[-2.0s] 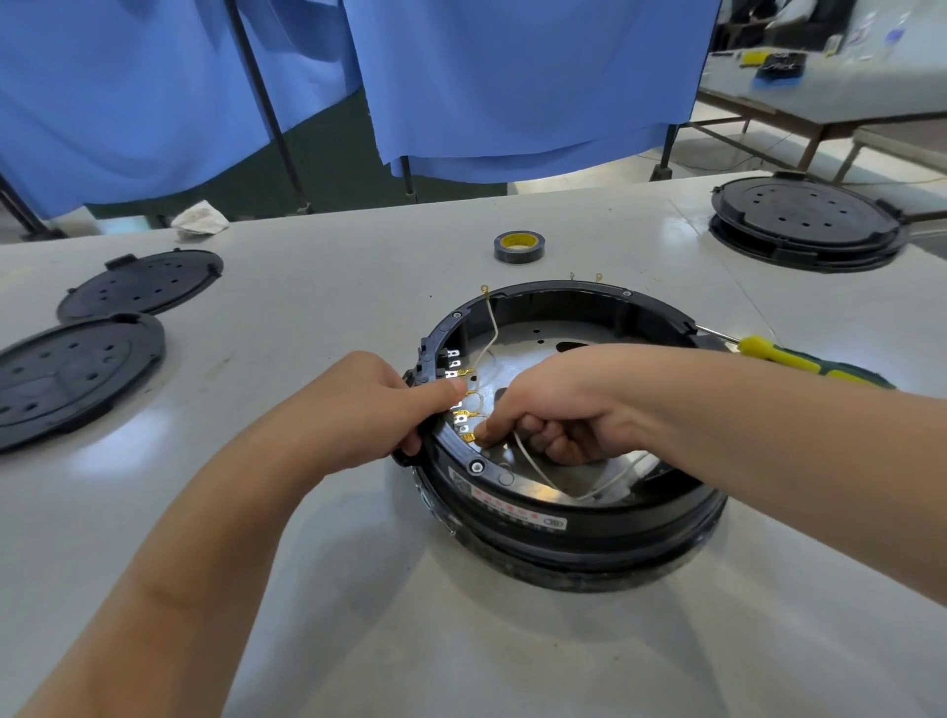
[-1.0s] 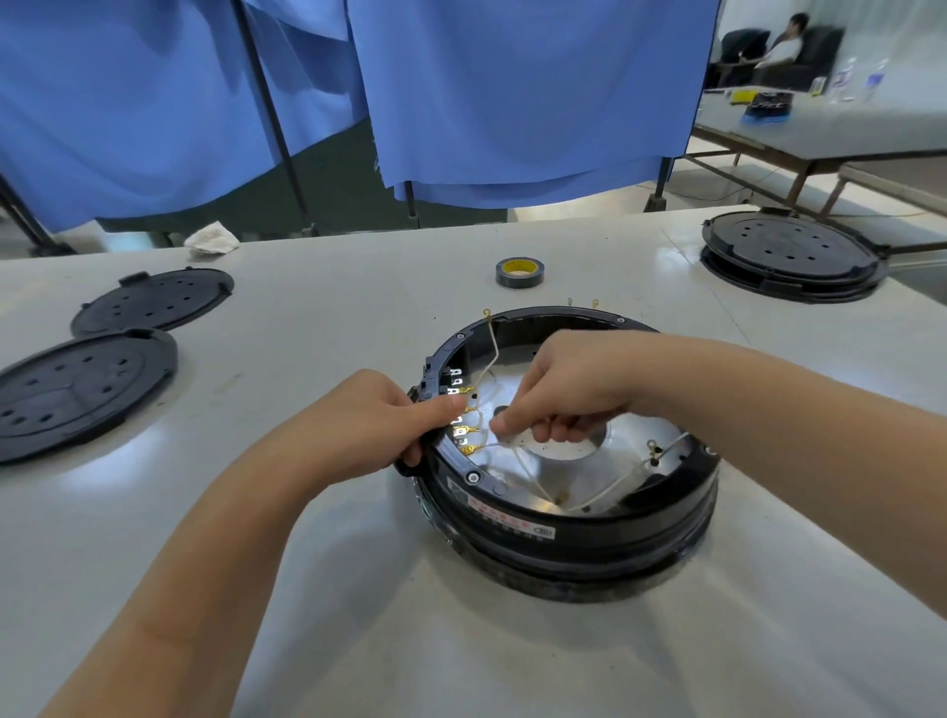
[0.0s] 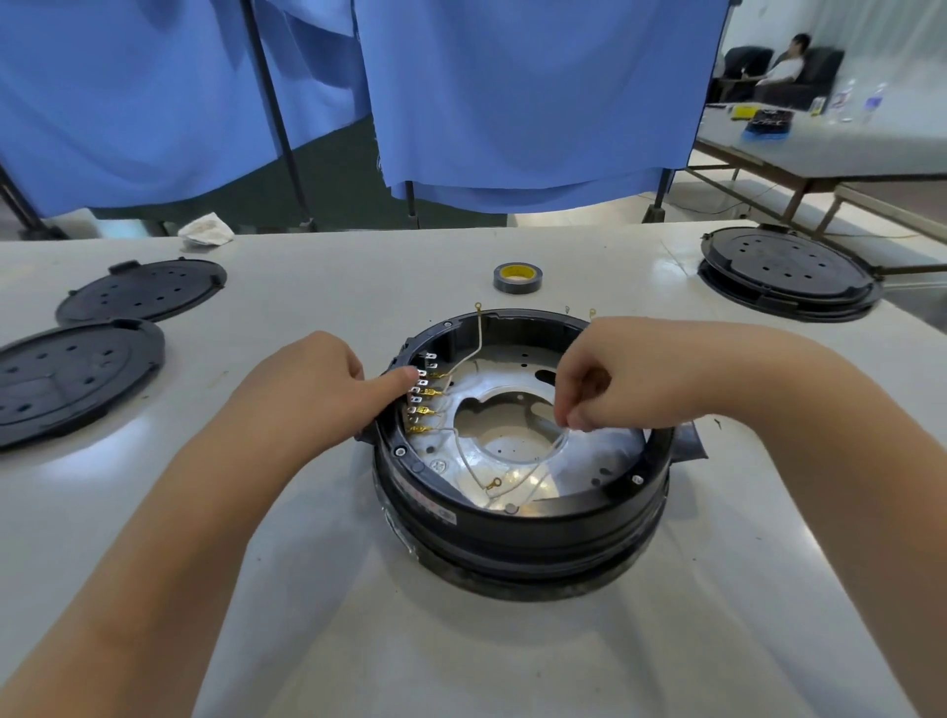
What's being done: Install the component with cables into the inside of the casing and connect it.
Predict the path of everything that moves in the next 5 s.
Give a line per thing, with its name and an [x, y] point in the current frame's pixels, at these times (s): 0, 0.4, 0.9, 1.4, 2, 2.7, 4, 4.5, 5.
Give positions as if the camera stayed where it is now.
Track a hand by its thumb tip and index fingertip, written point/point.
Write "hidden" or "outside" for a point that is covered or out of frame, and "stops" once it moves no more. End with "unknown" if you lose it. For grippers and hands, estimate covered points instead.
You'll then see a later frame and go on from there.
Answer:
long white wire with brass terminals: [511, 489] [528, 445] [531, 427] [528, 441] [517, 463] [531, 473] [526, 478] [523, 478] [598, 414]
left hand: [417, 364]/[346, 416] [554, 360]/[547, 371] [545, 362]/[549, 355] [547, 381]/[556, 373] [581, 371]/[592, 375] [623, 415]/[626, 432] [620, 410]/[625, 416] [625, 418]/[622, 420] [631, 448]/[600, 438]
right hand: [564, 417]/[555, 432] [563, 349]/[532, 348] [562, 346]/[560, 304] [579, 337]/[571, 333] [615, 316]/[598, 325] [635, 349]/[601, 318] [659, 345]/[638, 353] [642, 333]/[659, 378] [613, 393]/[671, 423]

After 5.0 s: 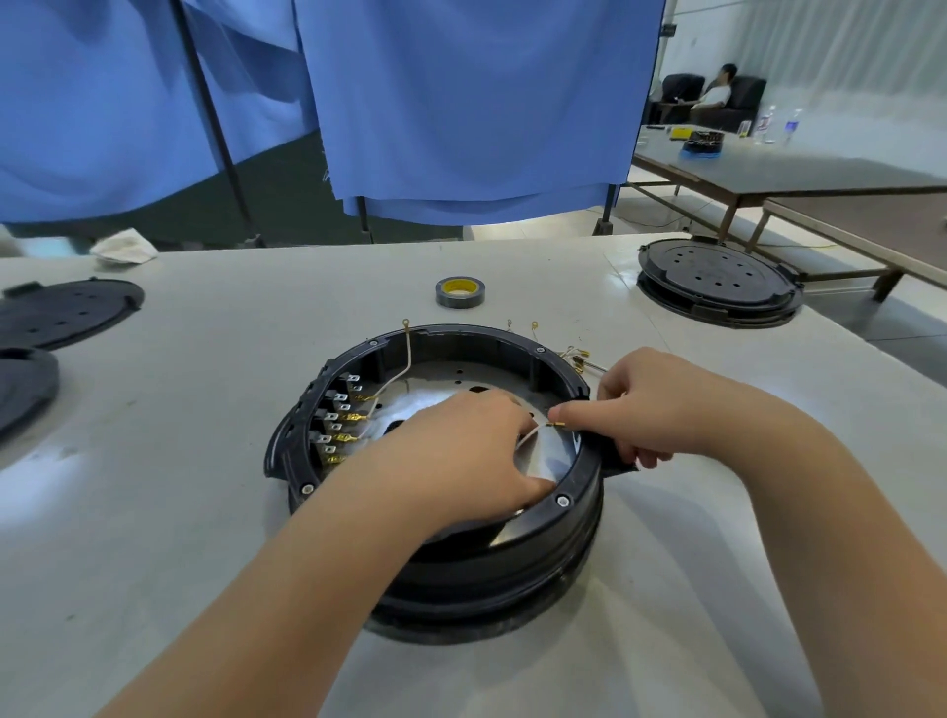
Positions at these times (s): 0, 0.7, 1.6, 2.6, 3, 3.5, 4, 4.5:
long white wire with brass terminals: [530, 434] [531, 437] [533, 434] [533, 435] [539, 427] [452, 508] stops
small black power socket: hidden hidden hidden [583, 408] [620, 332] [581, 375] [566, 387] [567, 399]
left hand: [562, 468]/[535, 457] [553, 475]/[514, 460] [544, 472]/[520, 452] [541, 472]/[521, 453] [544, 477]/[518, 463] [575, 450]/[554, 396] [574, 402]/[587, 367] [576, 411]/[598, 394]
right hand: [545, 411]/[603, 439] [572, 413]/[612, 419] [570, 416]/[604, 434] [574, 401]/[619, 412] [587, 326]/[624, 371] [569, 350]/[540, 370] [572, 367]/[569, 368] [571, 394]/[569, 379]

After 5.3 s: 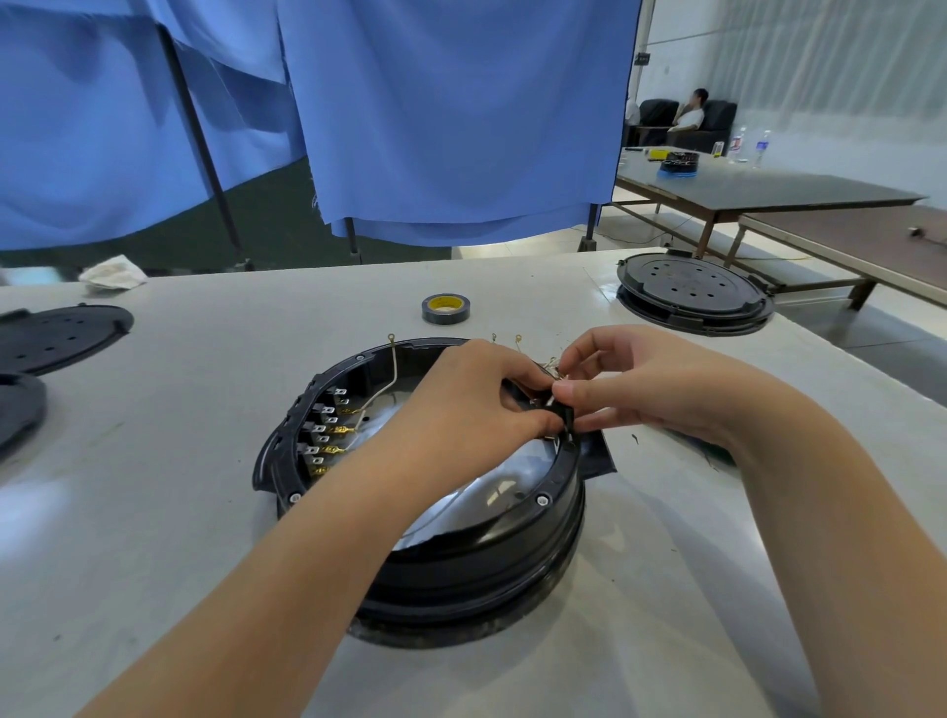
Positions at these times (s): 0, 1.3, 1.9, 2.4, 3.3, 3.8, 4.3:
long white wire with brass terminals: [438, 512] [438, 512] [438, 512] [438, 512] hidden hidden [455, 499]
small black power socket: [546, 403] [556, 421] [552, 409] [558, 414] [558, 411] [558, 408] [557, 424]
left hand: [566, 418]/[571, 396] [607, 460]/[568, 405] [583, 427]/[570, 405] [561, 420]/[562, 397] [558, 418]/[565, 394] [594, 425]/[573, 385] [567, 400]/[549, 418]
right hand: [556, 402]/[553, 381] [556, 413]/[562, 405] [558, 414]/[565, 431] [553, 405]/[567, 418] [556, 369]/[567, 395] [553, 356]/[523, 364] [552, 363]/[522, 369]

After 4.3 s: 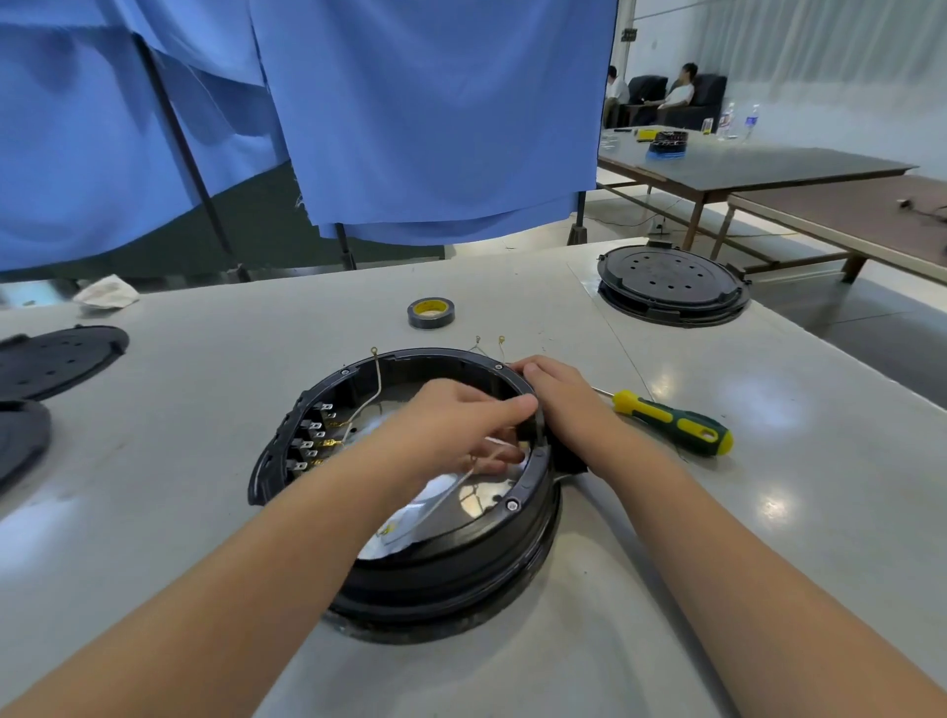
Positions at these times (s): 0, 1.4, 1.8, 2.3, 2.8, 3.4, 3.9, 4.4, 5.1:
long white wire with brass terminals: [436, 503] [441, 500] [436, 503] [428, 507] [429, 505] [418, 514] stops
left hand: [538, 405]/[523, 421] [531, 402]/[530, 441] [532, 432]/[531, 450] [535, 426]/[525, 457] [518, 409]/[509, 432] [494, 434]/[499, 447] [495, 433]/[508, 440] stops
right hand: [528, 367]/[500, 374] [530, 373]/[501, 377] [529, 371]/[500, 377] [525, 367]/[501, 379] [497, 376]/[486, 368] [514, 416]/[480, 381] stops

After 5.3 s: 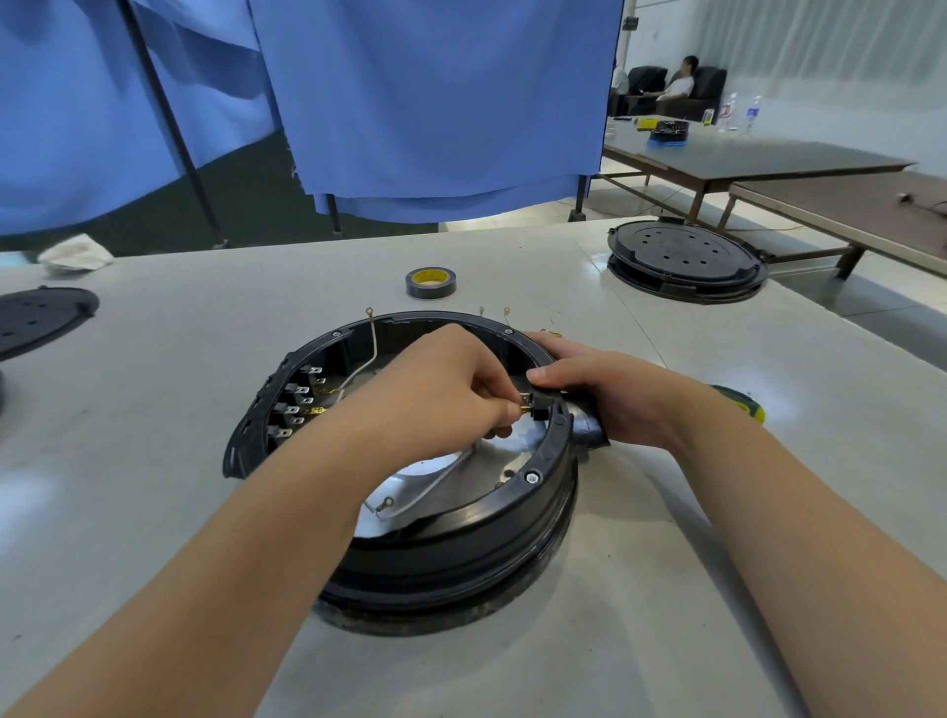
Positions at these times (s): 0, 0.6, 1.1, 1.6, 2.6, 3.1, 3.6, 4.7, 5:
round black casing: [417, 471] [420, 471] [417, 470] [418, 479] [463, 481] stops
long white wire with brass terminals: [423, 491] [429, 491] [510, 499] stops
short white wire with two brass spade connectors: hidden [546, 339] [546, 339] [544, 335] [548, 275] [477, 302] [459, 316] [453, 337] [453, 342]
left hand: [516, 404]/[527, 415] [517, 390]/[516, 405] [355, 351]/[343, 314] [345, 335]/[328, 356] [369, 344]/[348, 373] [462, 355]/[438, 278] [438, 359]/[432, 309] [418, 373]/[430, 337] [433, 377]/[448, 337]
right hand: [530, 382]/[488, 348] [565, 311]/[558, 302] [560, 378]/[548, 358] [548, 378]/[531, 364] [564, 303]/[571, 280] [505, 326]/[503, 306] [487, 348]/[485, 328] [477, 363]/[474, 348] [470, 347]/[466, 343]

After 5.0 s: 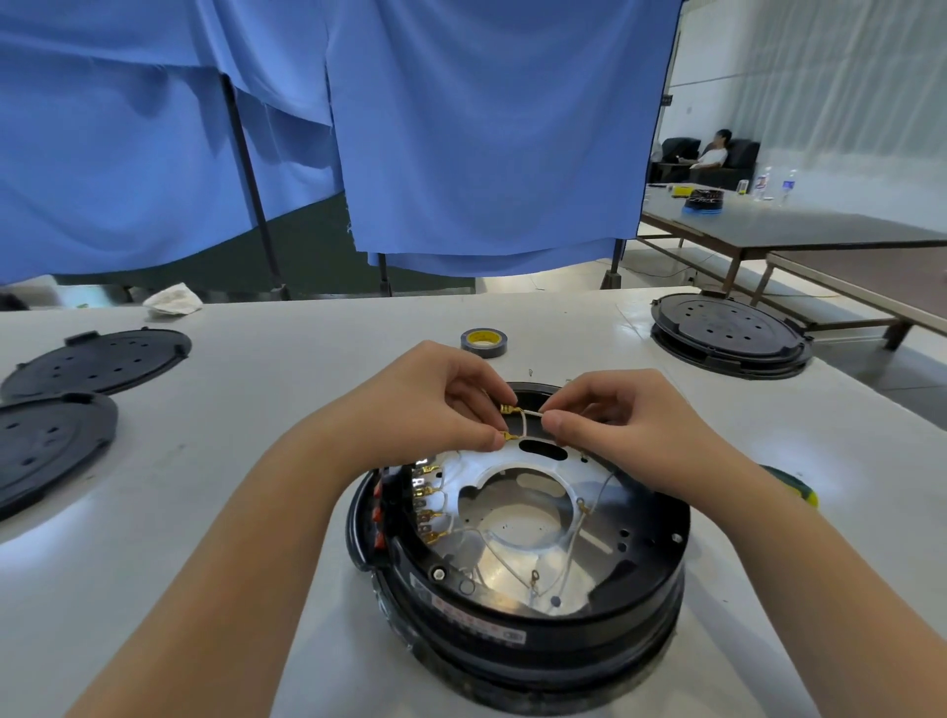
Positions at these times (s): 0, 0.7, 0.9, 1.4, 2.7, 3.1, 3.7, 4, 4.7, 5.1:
short white wire with two brass spade connectors: [530, 415] [500, 442] [474, 473] [443, 476] stops
left hand: [504, 442]/[520, 407] [440, 372]/[442, 366] [418, 441]/[405, 427] [418, 457]/[397, 455] [418, 453]/[394, 465] [418, 454]/[392, 463] [419, 456]/[391, 465] [424, 454]/[381, 471] [415, 450]/[370, 495] [414, 450]/[369, 497]
right hand: [539, 418]/[537, 413] [496, 441]/[497, 448] [468, 469]/[471, 477] [439, 474]/[444, 483] [442, 475]/[444, 487] [443, 476]/[443, 488] [432, 477]/[438, 485] [435, 472]/[438, 484] [434, 477]/[436, 487] [427, 474]/[432, 484]

